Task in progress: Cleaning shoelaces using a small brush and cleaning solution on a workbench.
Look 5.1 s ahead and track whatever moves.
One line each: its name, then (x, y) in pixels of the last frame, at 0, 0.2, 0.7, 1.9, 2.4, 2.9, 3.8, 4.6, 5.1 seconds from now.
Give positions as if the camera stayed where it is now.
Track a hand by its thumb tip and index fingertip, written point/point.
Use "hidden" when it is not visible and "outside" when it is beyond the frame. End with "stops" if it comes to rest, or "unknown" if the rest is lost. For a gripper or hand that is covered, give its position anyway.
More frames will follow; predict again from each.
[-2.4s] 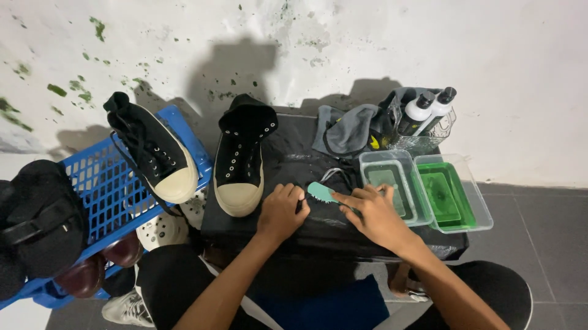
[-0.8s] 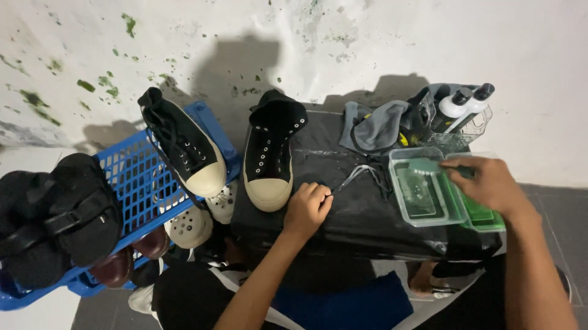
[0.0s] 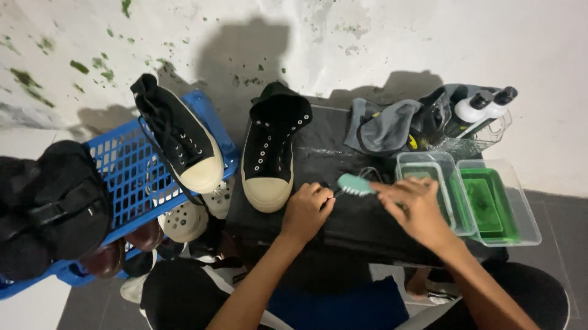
small teal scrub brush: (367, 188) (374, 183) (373, 185) (367, 195) (376, 188) (381, 189) (367, 198) (377, 188) (367, 194)
black shoelace: (365, 172) (346, 187) (346, 190) (366, 170) (365, 167) (365, 170) (365, 173) (351, 189) (364, 171)
right hand: (376, 199)/(377, 199) (384, 193)/(386, 195) (384, 198)/(378, 191) (377, 206)/(370, 197) (381, 199)/(379, 192) (390, 196)/(384, 192) (376, 205)/(369, 199) (383, 196)/(387, 195) (377, 204)/(370, 195)

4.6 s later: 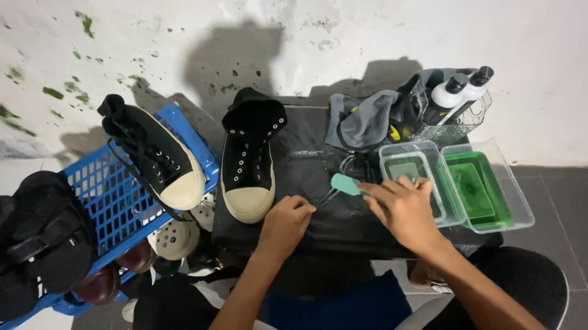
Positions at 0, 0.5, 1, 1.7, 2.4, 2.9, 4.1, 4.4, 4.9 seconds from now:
small teal scrub brush: (356, 188) (347, 196) (340, 204) (340, 204) (357, 186) (362, 183) (353, 191) (364, 187) (358, 191)
black shoelace: (333, 191) (344, 170) (340, 173) (341, 171) (332, 191) (328, 197) (335, 196) (333, 191) (326, 190)
left hand: (312, 210)/(310, 214) (310, 210)/(310, 209) (310, 212)/(305, 210) (310, 212)/(306, 208) (328, 213)/(314, 197) (303, 222)/(298, 221) (330, 202)/(332, 189) (320, 196)/(321, 201) (312, 205)/(311, 203)
right hand: (363, 196)/(367, 194) (358, 205)/(349, 196) (350, 214)/(345, 210) (352, 211)/(346, 206) (366, 194)/(359, 186) (368, 190)/(372, 190) (363, 199)/(356, 193) (376, 195)/(368, 187) (368, 200)/(361, 193)

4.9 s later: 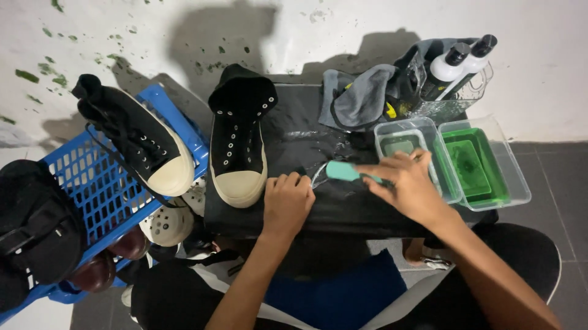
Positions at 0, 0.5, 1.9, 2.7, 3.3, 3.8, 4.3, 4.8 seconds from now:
small teal scrub brush: (354, 172) (358, 170) (348, 174) (348, 173) (361, 167) (358, 168) (360, 168) (360, 162)
left hand: (306, 189)/(305, 186) (314, 188)/(309, 187) (311, 183)/(307, 182) (309, 190)/(303, 190) (323, 183)/(326, 161) (310, 181)/(311, 180) (315, 181)/(318, 170) (316, 179)/(314, 178)
right hand: (363, 181)/(357, 174) (366, 176)/(361, 171) (373, 175)/(356, 175) (371, 176)/(375, 191) (379, 173)/(366, 166) (374, 175)/(363, 171) (378, 177)/(364, 169) (375, 169)/(379, 177)

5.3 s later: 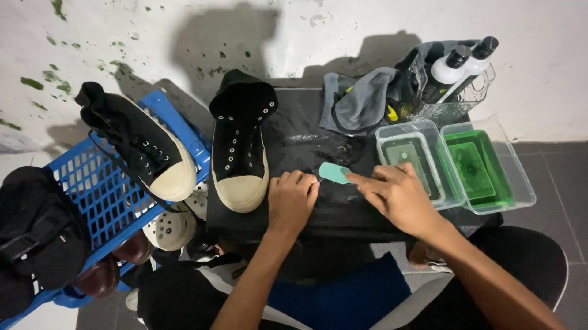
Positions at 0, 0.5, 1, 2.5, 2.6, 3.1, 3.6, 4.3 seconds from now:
small teal scrub brush: (345, 176) (355, 165) (346, 177) (373, 158) (374, 156) (375, 150) (361, 165) (362, 165)
black shoelace: (321, 180) (328, 172) (320, 182) (334, 170) stops
left hand: (317, 184)/(313, 183) (316, 185)/(312, 185) (319, 185)/(312, 184) (312, 191)/(310, 191) (312, 192)/(309, 192) (309, 193)/(304, 186) (316, 179)/(320, 179) (307, 182)/(319, 179)
right hand: (357, 186)/(366, 198) (365, 175)/(374, 184) (359, 191)/(352, 183) (377, 168)/(380, 170) (381, 165)/(382, 164) (385, 164)/(381, 161) (373, 172)/(366, 170) (372, 171)/(366, 166)

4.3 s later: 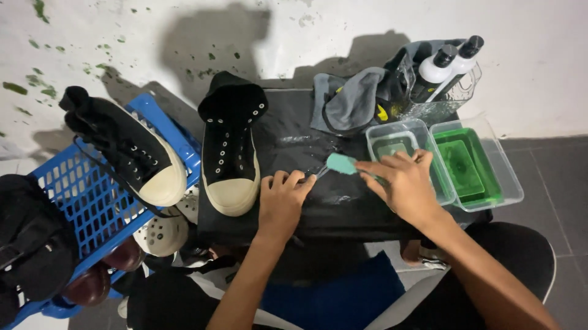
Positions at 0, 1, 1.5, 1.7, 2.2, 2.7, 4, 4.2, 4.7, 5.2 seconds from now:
small teal scrub brush: (353, 166) (366, 150) (361, 157) (353, 161) (367, 146) (351, 161) (354, 154) (345, 163) (337, 172) (353, 157)
right hand: (363, 172)/(357, 167) (371, 161)/(372, 158) (364, 165)/(371, 166) (360, 174)/(358, 168) (372, 161)/(374, 155) (357, 171)/(360, 169) (359, 169)/(362, 165) (352, 174)/(347, 170) (346, 179)/(341, 175) (357, 169)/(356, 165)

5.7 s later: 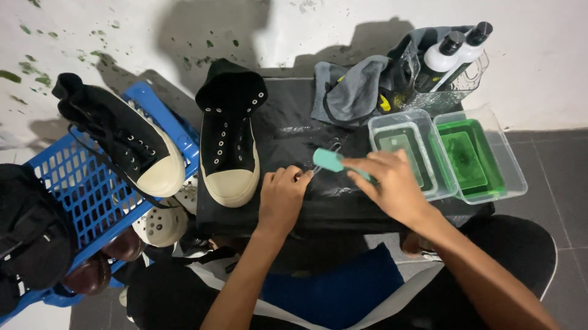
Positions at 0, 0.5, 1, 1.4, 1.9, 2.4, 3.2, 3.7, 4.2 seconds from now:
small teal scrub brush: (340, 163) (348, 156) (350, 155) (343, 161) (345, 159) (357, 148) (344, 160) (352, 152) (362, 142)
black shoelace: (316, 170) (319, 165) (320, 164) (316, 169) (316, 167) (320, 159) (315, 163) (321, 160) (325, 155)
left hand: (301, 179)/(310, 175) (303, 178)/(309, 175) (303, 177)/(308, 175) (304, 176)/(308, 176) (303, 173)/(309, 170) (307, 168)/(305, 167) (306, 172)/(307, 169) (302, 173)/(308, 172) (301, 172)/(308, 171)
right hand: (352, 172)/(345, 168) (354, 165)/(351, 162) (354, 165)/(359, 163) (353, 166)/(354, 167) (352, 166)/(359, 165) (369, 158)/(367, 159) (354, 168)/(348, 162) (357, 162)/(365, 163) (366, 153)/(373, 155)

